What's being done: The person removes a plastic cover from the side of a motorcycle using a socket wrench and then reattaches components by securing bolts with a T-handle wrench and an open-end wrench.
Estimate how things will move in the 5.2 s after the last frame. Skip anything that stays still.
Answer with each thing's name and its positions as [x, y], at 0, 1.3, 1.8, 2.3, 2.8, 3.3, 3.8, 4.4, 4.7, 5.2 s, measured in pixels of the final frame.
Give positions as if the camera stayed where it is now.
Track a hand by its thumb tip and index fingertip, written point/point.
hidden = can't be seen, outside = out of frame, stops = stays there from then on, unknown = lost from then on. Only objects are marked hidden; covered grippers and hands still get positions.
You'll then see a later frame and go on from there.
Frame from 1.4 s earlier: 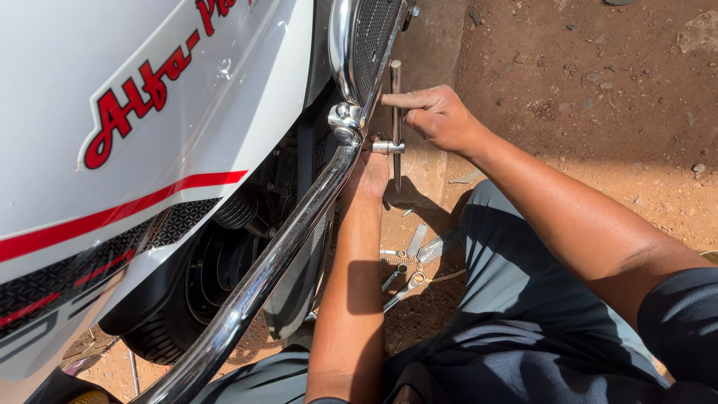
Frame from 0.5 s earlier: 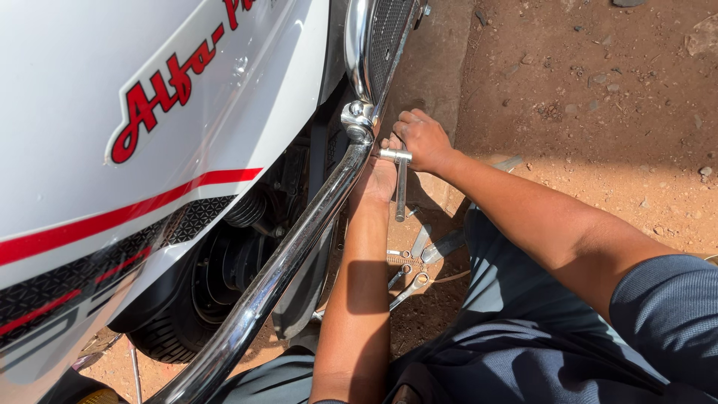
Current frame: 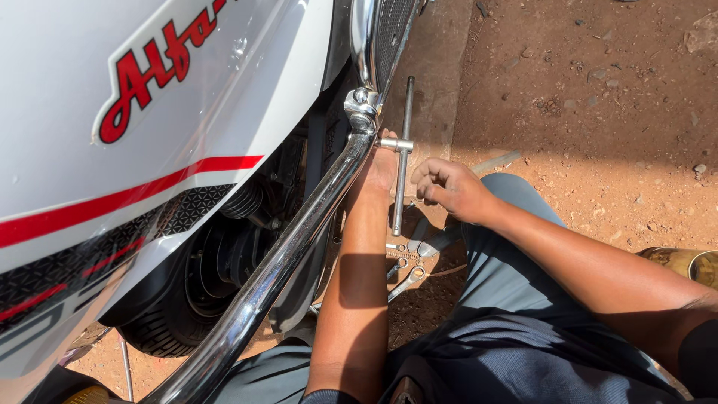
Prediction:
chrome T-handle socket wrench: [404, 147] [404, 150] [407, 165] [410, 179] [406, 146] [403, 141] [402, 147] [399, 153] stops
left hand: [362, 124]/[368, 122] [369, 134]/[365, 127] [359, 135]/[357, 125] [369, 111]/[370, 101] [372, 115]/[373, 106] [379, 119]/[384, 110] [367, 125]/[371, 116] [364, 134]/[371, 126] [366, 136]/[368, 127] [367, 137]/[388, 131]
right hand: [423, 192]/[416, 181] [389, 154]/[380, 135] [384, 148]/[381, 133] [410, 150]/[404, 136] [399, 139]/[404, 125] [388, 155]/[387, 134] [421, 157]/[406, 158] [400, 172]/[400, 126] [395, 170]/[391, 139] [384, 151]/[380, 160]

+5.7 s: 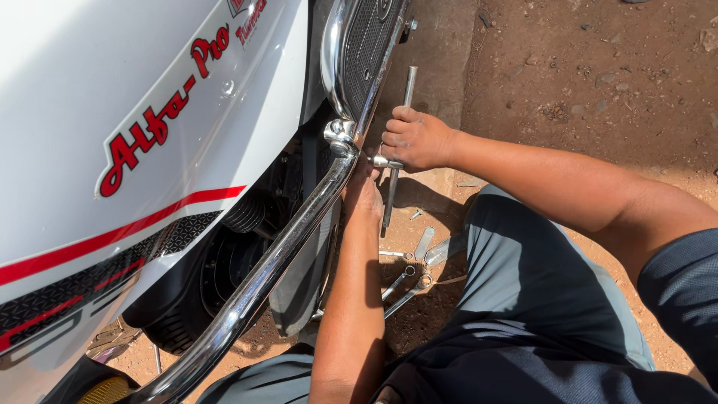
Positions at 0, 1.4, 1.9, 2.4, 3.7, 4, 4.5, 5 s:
chrome T-handle socket wrench: [395, 164] [392, 163] [387, 164] [389, 168] [387, 157] [388, 159] [381, 160] [389, 159]
left hand: [362, 149]/[358, 144] [389, 196]/[371, 183] [397, 189]/[390, 184] [393, 222]/[385, 226] [401, 151]/[396, 136] [377, 179]/[383, 177] [368, 155]/[383, 149] [370, 153]/[395, 181]
right hand: [401, 159]/[386, 149] [375, 166]/[375, 171] [368, 168]/[377, 167] [365, 152]/[372, 170] [376, 165]/[377, 167] [373, 161]/[378, 165] [376, 153]/[389, 159] [381, 144]/[384, 163]

